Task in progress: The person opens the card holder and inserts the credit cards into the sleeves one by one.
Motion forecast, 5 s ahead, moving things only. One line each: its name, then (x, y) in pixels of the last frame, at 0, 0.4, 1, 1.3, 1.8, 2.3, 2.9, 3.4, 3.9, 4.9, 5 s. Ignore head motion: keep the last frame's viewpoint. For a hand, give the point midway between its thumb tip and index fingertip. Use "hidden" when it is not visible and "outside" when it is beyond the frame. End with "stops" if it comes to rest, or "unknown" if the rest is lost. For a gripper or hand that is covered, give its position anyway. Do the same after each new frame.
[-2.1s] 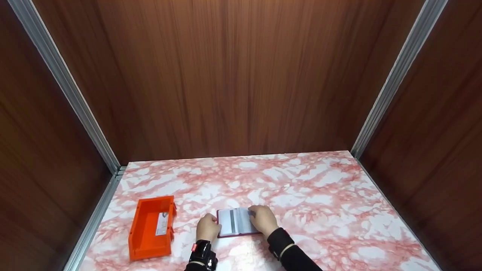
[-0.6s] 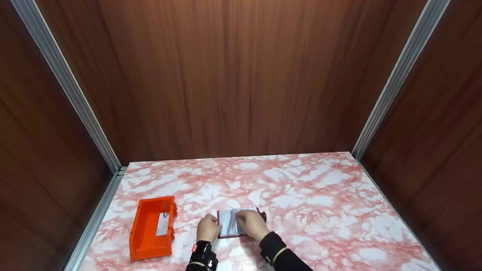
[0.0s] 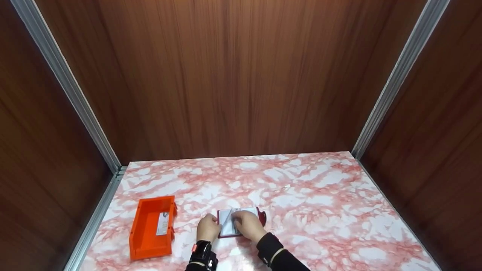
right hand: (238, 216) (237, 217) (237, 217) (237, 217) (237, 217) (237, 217) (242, 213) (255, 210) (260, 210) (263, 213) (263, 213)

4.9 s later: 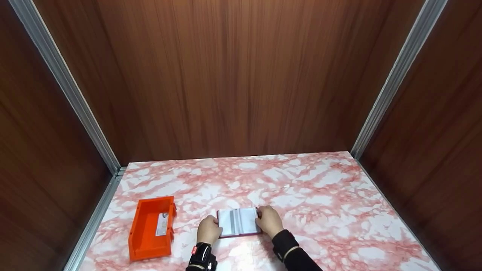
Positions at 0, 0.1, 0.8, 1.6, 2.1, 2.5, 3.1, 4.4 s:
left hand: (223, 223) (223, 223) (223, 223) (217, 214) (205, 207) (192, 204) (171, 206) (162, 220)

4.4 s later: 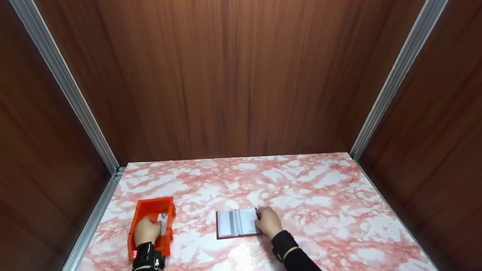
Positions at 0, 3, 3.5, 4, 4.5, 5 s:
white credit card: (163, 224) hidden hidden (162, 217) (157, 211) (162, 205)

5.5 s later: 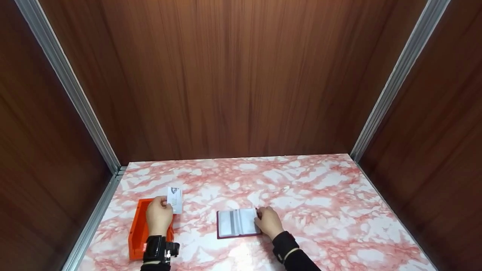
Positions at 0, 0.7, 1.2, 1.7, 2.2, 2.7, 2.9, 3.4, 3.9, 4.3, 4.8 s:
white credit card: (175, 200) (191, 203) (206, 205) (219, 208) (229, 212) (231, 213) (232, 213) (237, 211) (243, 213) stops
left hand: (171, 199) (188, 201) (203, 203) (215, 208) (226, 211) (229, 212) (229, 212) (224, 212) (222, 217) (222, 221) (222, 224)
right hand: (261, 213) (258, 209) (249, 208) (244, 209) (241, 208) (242, 208) (243, 208) (247, 205) (254, 207) stops

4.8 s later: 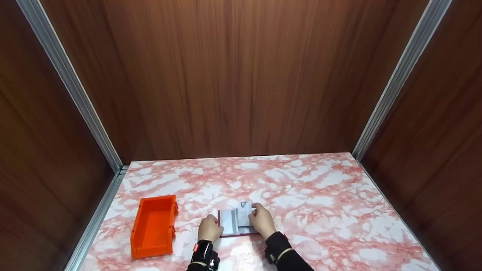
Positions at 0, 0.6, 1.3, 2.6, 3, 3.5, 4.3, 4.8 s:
white credit card: (244, 214) (243, 215) (241, 219) (231, 220) stops
right hand: (255, 208) (255, 208) (253, 212) (243, 217) (242, 217) (244, 215) (259, 202) (265, 206)

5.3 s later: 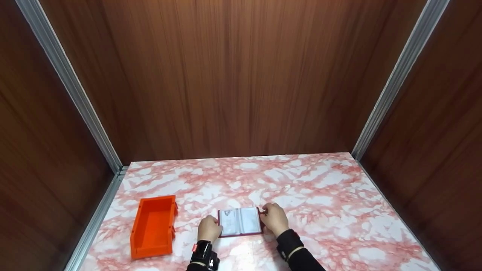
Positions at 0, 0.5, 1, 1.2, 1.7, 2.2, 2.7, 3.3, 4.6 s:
red card holder with clear sleeves: (240, 222) (240, 222) (240, 223) (240, 222) (240, 221) (241, 221) (244, 220) (250, 218) (250, 219)
white credit card: (229, 221) (229, 221) (229, 221) (229, 221) (229, 220) (232, 218) (237, 215) hidden hidden
left hand: (222, 222) (223, 223) (223, 223) (223, 222) (223, 219) (225, 215) (235, 212) (250, 213) (250, 223)

